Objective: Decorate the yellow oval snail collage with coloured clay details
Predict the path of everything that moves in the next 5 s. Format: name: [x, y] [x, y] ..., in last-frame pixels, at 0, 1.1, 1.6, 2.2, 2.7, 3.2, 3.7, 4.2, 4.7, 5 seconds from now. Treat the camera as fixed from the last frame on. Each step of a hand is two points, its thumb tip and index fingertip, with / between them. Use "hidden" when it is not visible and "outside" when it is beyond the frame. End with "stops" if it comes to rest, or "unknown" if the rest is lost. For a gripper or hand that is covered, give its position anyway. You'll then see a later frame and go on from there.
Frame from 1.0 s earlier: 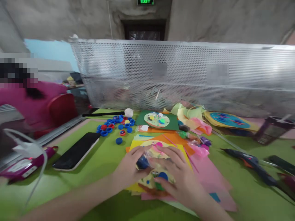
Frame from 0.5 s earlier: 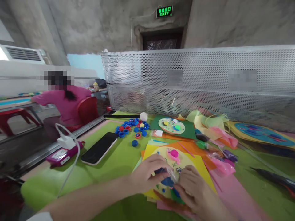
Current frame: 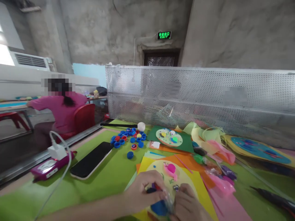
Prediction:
bag of blue clay: [161, 205] [192, 220] [202, 166] [200, 171] [200, 168] stops
bag of pink clay: [223, 185] [223, 185] [223, 185] [223, 185] [223, 185] [223, 185] [229, 174] [209, 169] [185, 175] [186, 179]
right hand: [173, 203]/[175, 218] [191, 184]/[195, 195] [199, 159]/[199, 155] [199, 163]/[201, 159] [217, 168]/[211, 165] [215, 178]/[216, 168] [233, 176]/[232, 170] [208, 168]/[201, 154] [191, 182]/[180, 169] [187, 187]/[179, 172]

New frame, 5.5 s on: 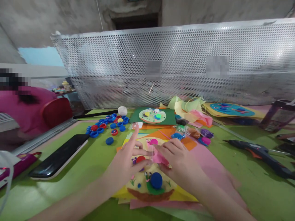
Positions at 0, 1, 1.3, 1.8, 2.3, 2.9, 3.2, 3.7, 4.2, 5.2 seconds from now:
bag of pink clay: [159, 157] [167, 147] [180, 140] [188, 155] stops
small piece of pink clay: hidden [140, 143] [144, 146] [155, 161] [154, 163] [152, 157] [156, 155] [145, 151] [144, 142] hidden
left hand: [150, 158]/[135, 124] [140, 141]/[131, 131] [146, 148]/[138, 129] [156, 159]/[152, 145] [158, 165]/[155, 146] [153, 154]/[149, 139] [152, 156]/[151, 141] [146, 150]/[145, 141] [142, 145]/[144, 139] [136, 140]/[137, 141]
right hand: [161, 161]/[154, 148] [166, 152]/[163, 142] [178, 144]/[178, 135] [155, 165]/[150, 156] [158, 166]/[154, 166] [172, 150]/[170, 153] [166, 153]/[159, 148] [166, 150]/[164, 147] [167, 149]/[165, 152] [167, 152]/[168, 155]

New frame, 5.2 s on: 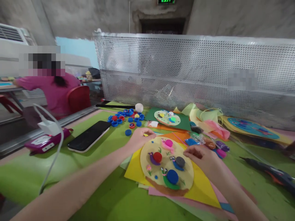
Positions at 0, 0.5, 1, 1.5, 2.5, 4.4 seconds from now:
left hand: [156, 135]/[155, 137] [154, 130]/[156, 135] [152, 132]/[154, 133] [149, 130]/[152, 132] [148, 130]/[151, 133] [159, 139]/[164, 133]
right hand: [185, 153]/[185, 156] [180, 154]/[179, 157] [154, 148]/[151, 152] [148, 148]/[143, 150] [152, 155]/[143, 148] [192, 162]/[188, 163]

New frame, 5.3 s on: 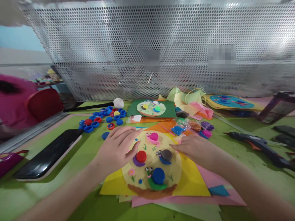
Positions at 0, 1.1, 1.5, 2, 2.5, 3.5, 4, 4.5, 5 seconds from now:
bag of pink clay: [183, 139] [183, 139] [183, 139] [187, 137] [168, 167] [183, 156] [196, 139] stops
left hand: [136, 141]/[142, 133] [136, 141]/[141, 134] [136, 141]/[140, 135] [139, 143]/[141, 140] [155, 165]/[151, 172] [152, 172]/[150, 179] [148, 162]/[148, 168] [150, 163]/[146, 169] [150, 165]/[144, 170]

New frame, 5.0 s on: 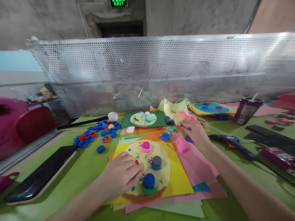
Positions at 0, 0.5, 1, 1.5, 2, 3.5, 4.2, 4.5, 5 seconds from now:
bag of purple clay: [192, 131] [192, 131] [192, 131] [191, 131] hidden [146, 168] [146, 170] [154, 170] [152, 166]
bag of brown clay: [183, 128] [178, 128] [171, 137] [168, 138] stops
left hand: [141, 170]/[137, 176] [139, 164]/[134, 170] [139, 164]/[133, 171] [137, 162]/[131, 168] [128, 147]/[129, 151] [149, 176]/[141, 185] [141, 179]/[136, 189] [139, 173]/[133, 179] [142, 174]/[121, 138]
right hand: [181, 124]/[181, 120] [177, 126]/[179, 124] [176, 133]/[174, 131] [190, 128]/[191, 124] unknown

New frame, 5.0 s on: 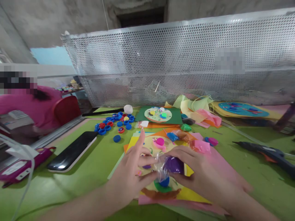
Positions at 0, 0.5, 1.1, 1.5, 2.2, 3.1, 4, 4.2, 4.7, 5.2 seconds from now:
bag of purple clay: [172, 165] [170, 168] [174, 156] [172, 162] [177, 153] [192, 133] [192, 136] stops
small piece of purple clay: hidden hidden hidden hidden [158, 164] [150, 155] hidden hidden [160, 170] [159, 172]
left hand: [159, 170]/[140, 130] [158, 167]/[139, 131] [152, 148]/[137, 129] [158, 164]/[137, 126] [157, 161]/[136, 126] [155, 156]/[147, 135] [167, 179]/[156, 147] [167, 179]/[157, 148] [166, 176]/[155, 146] [165, 180]/[154, 145]
right hand: [174, 171]/[166, 160] [169, 174]/[163, 164] [174, 161]/[169, 148] [171, 167]/[167, 159] [177, 155]/[173, 146] [192, 136]/[192, 132] [164, 173]/[160, 173] [163, 179]/[159, 177] [168, 174]/[163, 178] [166, 175]/[161, 178]

